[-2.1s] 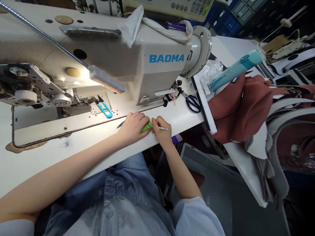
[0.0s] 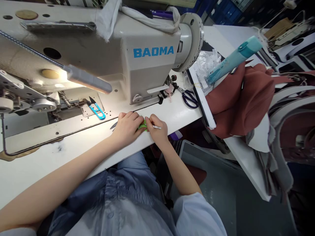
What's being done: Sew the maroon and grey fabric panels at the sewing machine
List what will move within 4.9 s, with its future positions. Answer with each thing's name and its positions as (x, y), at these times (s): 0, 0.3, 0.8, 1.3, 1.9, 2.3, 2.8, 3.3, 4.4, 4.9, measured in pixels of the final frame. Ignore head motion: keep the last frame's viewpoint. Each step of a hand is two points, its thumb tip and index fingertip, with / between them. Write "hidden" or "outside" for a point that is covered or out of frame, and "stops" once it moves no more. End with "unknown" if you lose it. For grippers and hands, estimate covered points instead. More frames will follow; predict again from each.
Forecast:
left hand: (145, 127)/(141, 125) (144, 125)/(141, 124) (145, 127)/(141, 122) (137, 123)/(142, 123) (143, 125)/(141, 125) (141, 124)/(141, 123) (145, 128)/(140, 123) (137, 123)/(142, 120) (145, 130)/(140, 125) (138, 125)/(140, 123)

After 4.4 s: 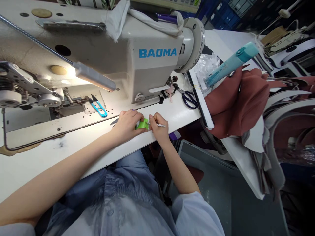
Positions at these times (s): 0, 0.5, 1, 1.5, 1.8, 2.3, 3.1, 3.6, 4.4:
left hand: (146, 128)/(141, 123) (139, 124)/(142, 122) (146, 126)/(142, 123) (146, 123)/(141, 123) (141, 124)/(143, 120) (144, 125)/(142, 124) (146, 125)/(142, 120) (140, 126)/(142, 120) (141, 123)/(142, 125)

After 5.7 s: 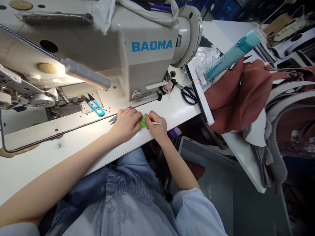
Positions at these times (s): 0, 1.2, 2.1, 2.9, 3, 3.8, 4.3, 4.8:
left hand: (138, 121)/(140, 122) (142, 123)/(139, 119) (142, 122)/(140, 120) (140, 123)/(139, 119) (137, 120)/(140, 117) (142, 122)/(139, 120) (144, 124)/(139, 120) (144, 124)/(139, 120)

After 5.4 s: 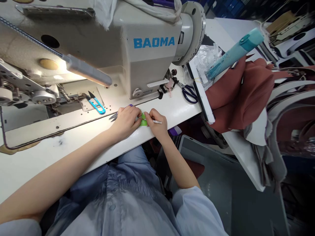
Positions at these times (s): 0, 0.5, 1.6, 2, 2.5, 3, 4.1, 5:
left hand: (140, 117)/(139, 118) (139, 119)/(141, 119) (142, 120)/(140, 118) (141, 120)/(140, 118) (137, 116)/(142, 116) (143, 122)/(141, 119) (137, 116)/(143, 113) (144, 124)/(141, 119)

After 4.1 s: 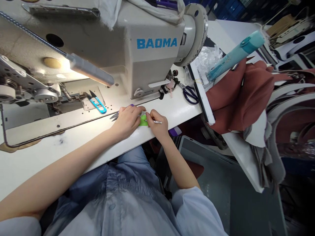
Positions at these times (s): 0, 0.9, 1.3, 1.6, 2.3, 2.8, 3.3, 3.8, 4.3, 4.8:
left hand: (138, 116)/(144, 113) (145, 124)/(141, 119) (141, 121)/(141, 119) (138, 117)/(144, 113) (145, 125)/(141, 119) (141, 119)/(141, 119) (138, 117)/(143, 117) (144, 124)/(142, 118) (143, 123)/(141, 118) (138, 117)/(144, 116)

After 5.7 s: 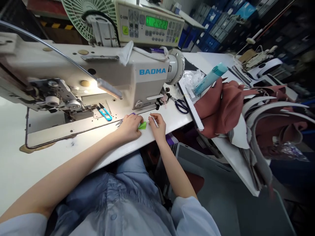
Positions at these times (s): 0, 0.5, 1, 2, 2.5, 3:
small stack of green and white labels: (142, 125) (142, 120) (143, 118) (144, 113) (151, 119) (151, 119)
thin white marking pen: (155, 121) (152, 120) (153, 122) (151, 116) (152, 124) (153, 133)
left hand: (136, 130)/(142, 124) (141, 123)/(142, 119) (142, 122)/(141, 111) (122, 123)/(126, 121) unknown
right hand: (150, 117)/(151, 116) (148, 121)/(146, 116) (146, 122)/(148, 116) (148, 116)/(147, 112) (143, 133)/(149, 123) (152, 137)/(155, 130)

